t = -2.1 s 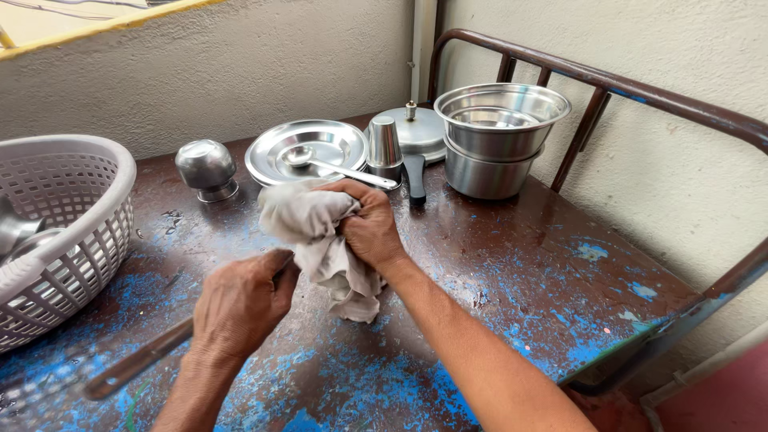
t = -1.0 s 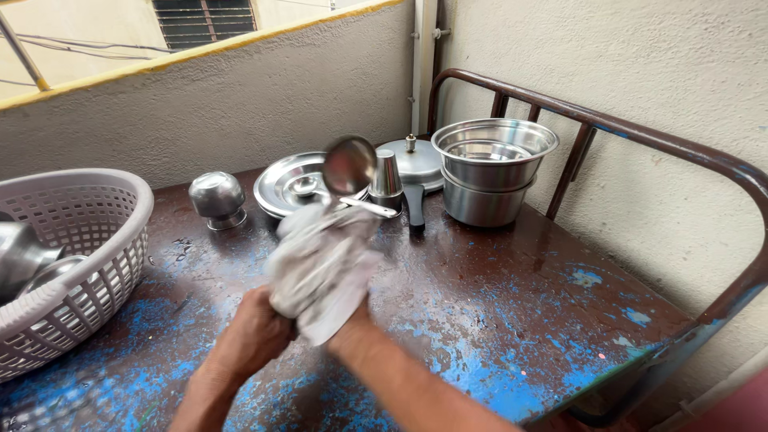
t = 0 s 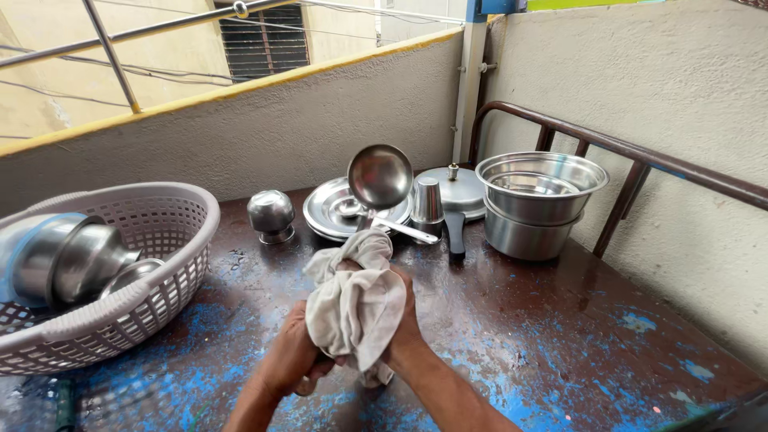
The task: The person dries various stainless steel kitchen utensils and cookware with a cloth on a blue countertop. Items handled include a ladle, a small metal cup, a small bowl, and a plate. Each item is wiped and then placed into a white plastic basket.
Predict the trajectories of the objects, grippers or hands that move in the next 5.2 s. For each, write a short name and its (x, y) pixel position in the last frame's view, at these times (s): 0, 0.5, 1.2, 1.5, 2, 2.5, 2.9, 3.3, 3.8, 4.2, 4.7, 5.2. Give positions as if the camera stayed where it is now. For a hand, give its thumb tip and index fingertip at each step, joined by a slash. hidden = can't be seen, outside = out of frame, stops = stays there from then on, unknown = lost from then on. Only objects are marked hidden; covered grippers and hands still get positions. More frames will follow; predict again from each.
off-white cloth: (356, 300) (352, 311) (328, 328) (332, 351) (319, 357) (310, 386) (399, 289) (419, 282) (389, 295) (420, 286) (384, 250) (402, 261)
large steel ladle: (365, 228) (359, 232) (362, 192) (289, 214) (272, 234) (293, 244) (250, 240) (386, 264) (367, 253) (371, 273) (365, 301) (368, 309)
left hand: (335, 308)/(348, 332) (311, 293)/(349, 326) (270, 288)/(291, 264) (295, 274)/(317, 254) (286, 267)/(310, 264) (293, 272)/(313, 271) (268, 267)/(289, 251) (356, 308)/(359, 298) (339, 300)/(343, 297) (349, 310)/(348, 314) (365, 322)/(377, 315) (369, 322)/(373, 315)
right hand: (347, 281)/(346, 272) (340, 284)/(340, 277) (310, 311)/(311, 300) (302, 323)/(303, 312) (294, 326)/(294, 315) (278, 358)/(274, 342) (393, 249)/(390, 238) (424, 224)/(422, 217) (392, 256)/(396, 248) (435, 242)/(455, 229) (375, 233)/(387, 219) (377, 232)/(385, 227)

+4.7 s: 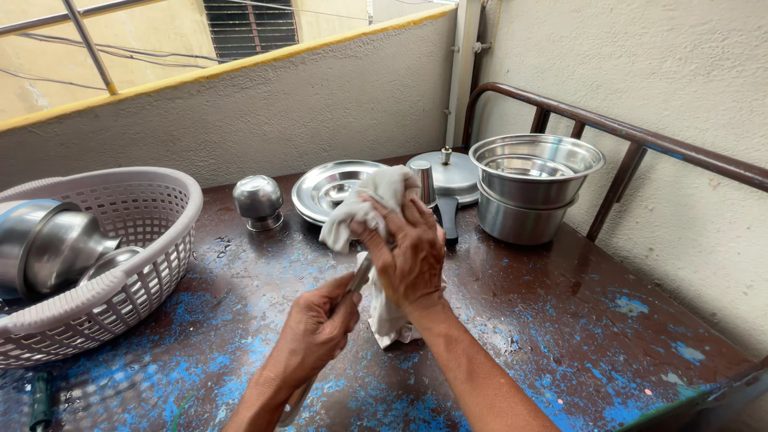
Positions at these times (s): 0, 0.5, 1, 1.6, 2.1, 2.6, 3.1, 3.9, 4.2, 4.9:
off-white cloth: (374, 228) (394, 239) (350, 257) (345, 270) (340, 288) (335, 330) (327, 311) (341, 344) (337, 336) (393, 286)
large steel ladle: (356, 282) (359, 290) (338, 293) (330, 297) (317, 294) (294, 266) (283, 266) (204, 252) (236, 259) (338, 275)
left hand: (357, 303)/(369, 295) (360, 303)/(365, 296) (325, 279)/(344, 324) (302, 262)/(343, 281) (269, 258)/(327, 271) (256, 261)/(307, 258) (275, 261)/(299, 252) (187, 245)/(210, 227) (229, 256)/(250, 242) (314, 297)/(330, 278)
right hand: (363, 211)/(377, 196) (366, 210)/(375, 204) (330, 270)/(335, 244) (326, 256)/(331, 242) (319, 263)/(319, 258) (307, 284)/(304, 279) (309, 275)/(318, 257) (264, 379)/(262, 370) (258, 365)/(263, 353) (378, 228)/(367, 234)

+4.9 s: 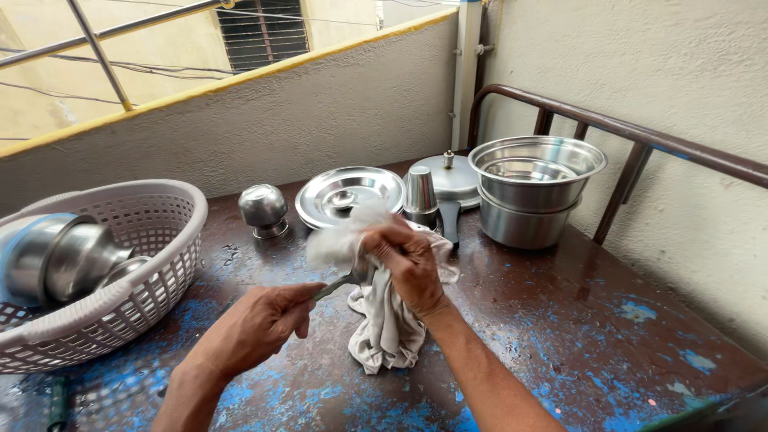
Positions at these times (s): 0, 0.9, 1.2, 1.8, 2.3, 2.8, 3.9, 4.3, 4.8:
off-white cloth: (384, 298) (393, 303) (359, 313) (362, 308) (371, 316) (354, 312) (334, 315) (319, 339) (342, 319)
large steel ladle: (332, 286) (339, 296) (362, 247) (367, 249) (303, 297) (277, 297) (319, 282) (354, 225) (364, 215)
left hand: (307, 308)/(325, 288) (327, 320)/(333, 290) (328, 319)/(334, 277) (333, 333)/(333, 291) (290, 317)/(308, 286) (285, 303)/(260, 319) (315, 325)/(323, 311) (295, 320)/(291, 343) (311, 303)/(313, 335)
right hand: (369, 239)/(359, 245) (426, 206)/(416, 219) (387, 220)/(381, 223) (424, 204)/(419, 192) (334, 263)/(327, 221) (355, 243)/(359, 233) (337, 249)/(322, 249) (316, 278)/(308, 271) (333, 267)/(331, 264)

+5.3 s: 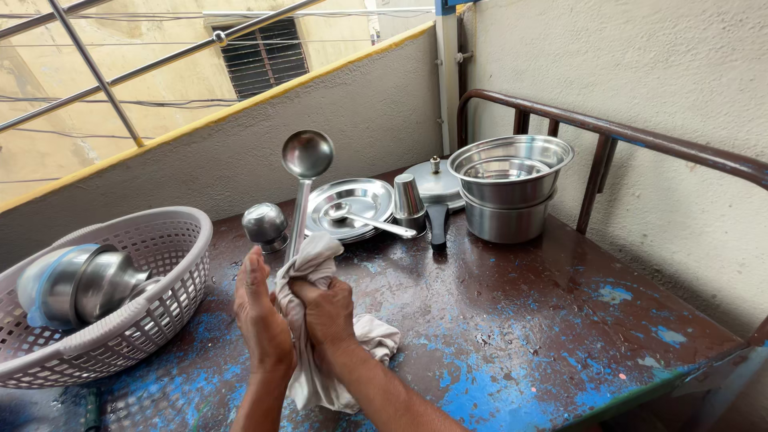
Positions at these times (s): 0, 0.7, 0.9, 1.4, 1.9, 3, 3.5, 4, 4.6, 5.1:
off-white cloth: (314, 330) (306, 340) (313, 342) (345, 308) (377, 305) (370, 307) (370, 308) (356, 329) (351, 312) (270, 301)
large steel ladle: (301, 204) (254, 200) (232, 194) (316, 216) (362, 216) (372, 213) (344, 233) stops
left hand: (248, 263)/(257, 249) (264, 218)/(274, 213) (249, 198)/(257, 196) (330, 216)/(339, 226) (381, 222)/(388, 231) (396, 226)/(387, 216) (350, 225)/(366, 249) (341, 245)/(356, 254) (334, 231)/(362, 238) (237, 323)/(256, 305)
right hand: (291, 281)/(287, 279) (281, 300)/(283, 309) (297, 293)/(298, 301) (348, 250)/(344, 247) (387, 241)/(388, 238) (380, 247)/(381, 250) (379, 236)/(373, 239) (358, 262)/(347, 263) (351, 249)/(343, 248) (245, 250)/(282, 217)

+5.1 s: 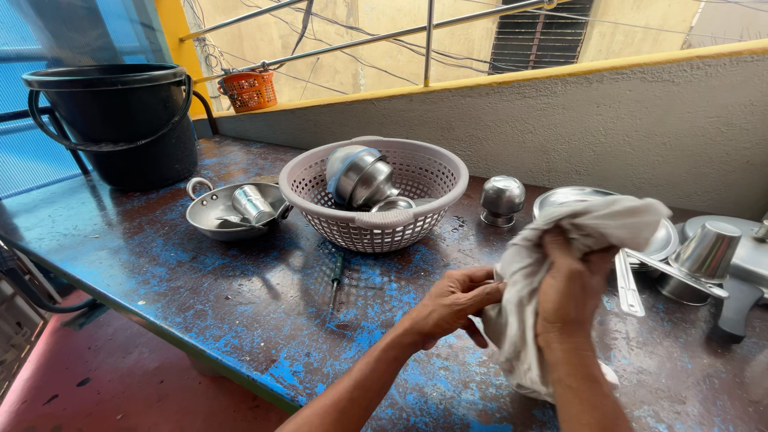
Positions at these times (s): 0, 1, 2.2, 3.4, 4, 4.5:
off-white cloth: (546, 282) (295, 276) (577, 321) (605, 302) (612, 328) (623, 354)
flat steel serving spoon: (240, 223) (236, 218) (541, 306) (589, 308) (602, 307) (634, 293)
left hand: (500, 283)/(509, 274) (255, 204)/(254, 201) (529, 319)/(516, 318) (579, 316)/(583, 324) (576, 322)/(587, 327) (578, 329)/(584, 335)
right hand: (557, 224)/(600, 210) (263, 264)/(282, 245) (578, 282)/(612, 252) (614, 290)/(620, 267) (629, 277)/(629, 258) (598, 291)/(590, 275)

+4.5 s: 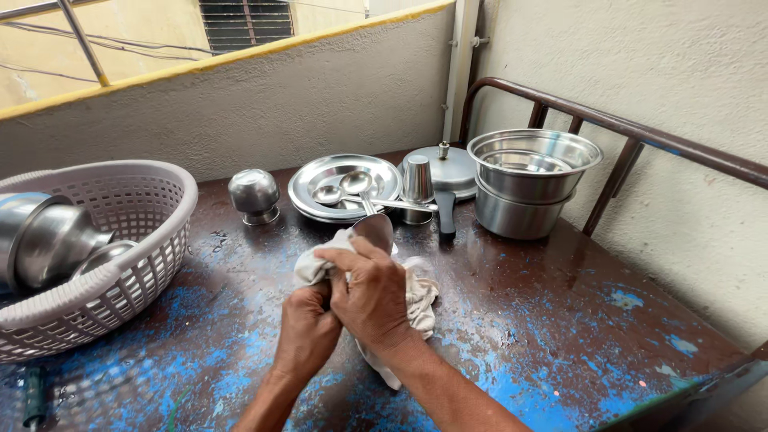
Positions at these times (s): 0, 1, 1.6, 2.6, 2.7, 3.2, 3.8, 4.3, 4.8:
off-white cloth: (384, 294) (374, 290) (370, 309) (379, 276) (383, 272) (383, 303) (352, 289) (358, 284) (361, 267)
flat steel serving spoon: (366, 240) (343, 246) (294, 244) (351, 271) (360, 267) (334, 288) (341, 258) (335, 263) (323, 266)
left hand: (348, 290)/(356, 291) (325, 269)/(337, 286) (293, 253)/(327, 260) (338, 289)/(324, 308) (351, 296)/(335, 312) (324, 302)/(311, 306) (340, 287)/(332, 308) (339, 284)/(342, 315) (331, 284)/(342, 316)
right hand: (346, 248)/(334, 237) (351, 249)/(339, 237) (362, 253)/(355, 244) (391, 214)/(391, 203) (396, 206)/(392, 209) (374, 255)/(366, 248) (359, 230)/(355, 224) (350, 239)/(348, 232) (346, 229)/(321, 243)

